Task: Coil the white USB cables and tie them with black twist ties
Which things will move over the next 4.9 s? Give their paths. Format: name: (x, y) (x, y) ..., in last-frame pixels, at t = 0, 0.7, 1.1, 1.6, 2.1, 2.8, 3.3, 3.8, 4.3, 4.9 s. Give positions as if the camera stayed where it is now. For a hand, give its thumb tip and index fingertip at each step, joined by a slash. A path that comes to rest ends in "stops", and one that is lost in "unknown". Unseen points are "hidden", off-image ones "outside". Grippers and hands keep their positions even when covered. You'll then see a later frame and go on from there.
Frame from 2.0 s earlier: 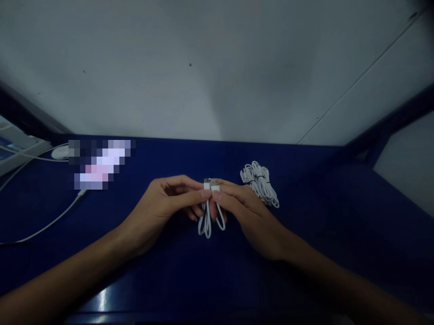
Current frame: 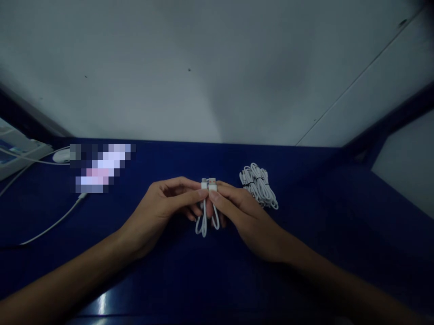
white USB cable: (206, 207) (205, 198) (203, 194) (201, 188) (201, 182) (201, 179) (203, 182) (203, 182) (203, 185) (206, 186)
left hand: (206, 195)/(208, 194) (201, 179)/(217, 183) (195, 178)/(222, 184) (181, 180)/(208, 174) (174, 173)/(201, 164) (170, 171)/(201, 166) (168, 169)/(198, 163) (167, 168)/(197, 166) (171, 173)/(204, 172) (206, 188)/(216, 171)
right hand: (208, 191)/(208, 222) (214, 184)/(206, 202) (213, 184)/(208, 205) (216, 180)/(215, 198) (216, 176)/(216, 187) (218, 174)/(222, 187) (226, 168)/(224, 186) (220, 178)/(216, 172) (220, 173)/(211, 175) (220, 171)/(209, 176)

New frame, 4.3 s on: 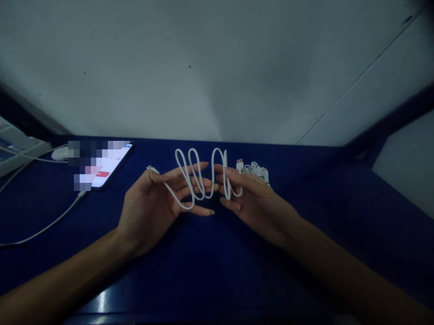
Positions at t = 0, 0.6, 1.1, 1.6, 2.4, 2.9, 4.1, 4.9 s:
left hand: (171, 169)/(205, 169) (207, 185)/(217, 168) (205, 181)/(214, 169) (202, 181)/(210, 172) (199, 178)/(210, 172) stops
right hand: (221, 170)/(212, 172) (222, 168)/(210, 173) (224, 167)/(214, 171) (231, 162)/(217, 167) (225, 168)/(216, 169) (223, 169)/(213, 168) (222, 173)/(215, 161) (222, 171)/(216, 169)

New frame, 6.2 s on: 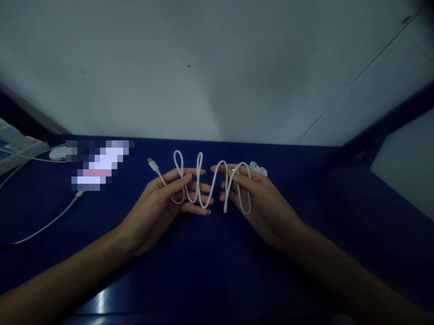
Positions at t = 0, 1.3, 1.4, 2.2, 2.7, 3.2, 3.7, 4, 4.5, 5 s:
left hand: (194, 176)/(206, 173) (190, 175)/(202, 172) (190, 175)/(202, 172) (191, 175)/(203, 172) (191, 174)/(203, 172) (188, 173)/(201, 170) (185, 171)/(197, 167) (189, 171)/(201, 168) (204, 181)/(206, 170) (201, 179)/(203, 170)
right hand: (223, 168)/(216, 168) (234, 165)/(223, 164) (238, 161)/(223, 163) (232, 160)/(220, 162) (232, 157)/(221, 164) (234, 158)/(222, 177) (225, 165)/(224, 185) (227, 162)/(218, 174) (227, 162)/(222, 178) (223, 166)/(214, 164)

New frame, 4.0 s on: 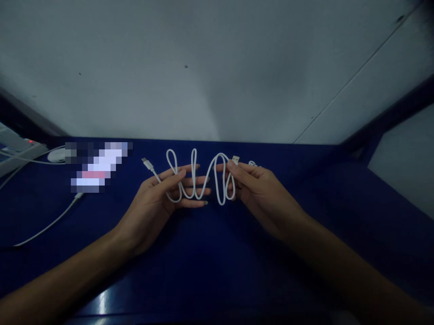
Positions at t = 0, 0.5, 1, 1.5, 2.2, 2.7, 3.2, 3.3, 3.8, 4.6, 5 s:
left hand: (188, 171)/(200, 168) (203, 181)/(205, 170) (200, 179)/(202, 170) (198, 179)/(199, 168) (197, 178)/(199, 168) (197, 178)/(199, 167) (201, 178)/(206, 172) (202, 180)/(207, 173) (194, 191)/(207, 176) (188, 189)/(203, 175) (190, 190)/(207, 180)
right hand: (225, 161)/(217, 174) (226, 161)/(221, 177) (222, 165)/(213, 164) (222, 166)/(214, 155) (227, 162)/(219, 171) (225, 164)/(217, 181) (230, 159)/(225, 171) (230, 159)/(225, 167) (229, 159)/(224, 161) (229, 161)/(223, 165) (229, 162)/(226, 169)

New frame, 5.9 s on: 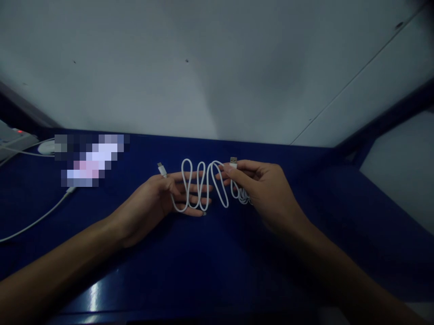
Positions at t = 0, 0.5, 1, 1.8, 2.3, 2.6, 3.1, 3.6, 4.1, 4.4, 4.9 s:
left hand: (187, 192)/(209, 179) (186, 188)/(210, 181) (187, 190)/(212, 185) (194, 183)/(209, 183) (192, 184)/(206, 184) (189, 182)/(203, 180) (192, 182)/(207, 180) (193, 181)/(207, 179) (192, 184)/(206, 179) stops
right hand: (223, 164)/(218, 172) (223, 164)/(217, 172) (222, 166)/(215, 171) (220, 166)/(216, 175) (220, 167)/(219, 178) (222, 166)/(218, 175) (220, 169)/(213, 174) (217, 175)/(215, 177) (217, 173)/(216, 175) (219, 170)/(217, 175) (219, 168)/(216, 172)

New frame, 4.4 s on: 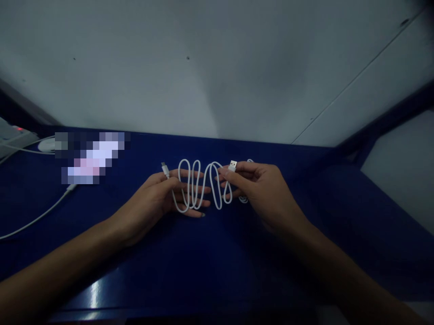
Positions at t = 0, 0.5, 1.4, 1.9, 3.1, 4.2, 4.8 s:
right hand: (219, 169)/(217, 175) (219, 168)/(216, 171) (221, 164)/(215, 168) (223, 163)/(216, 167) (223, 164)/(217, 166) (223, 162)/(217, 168) (220, 167)/(219, 174)

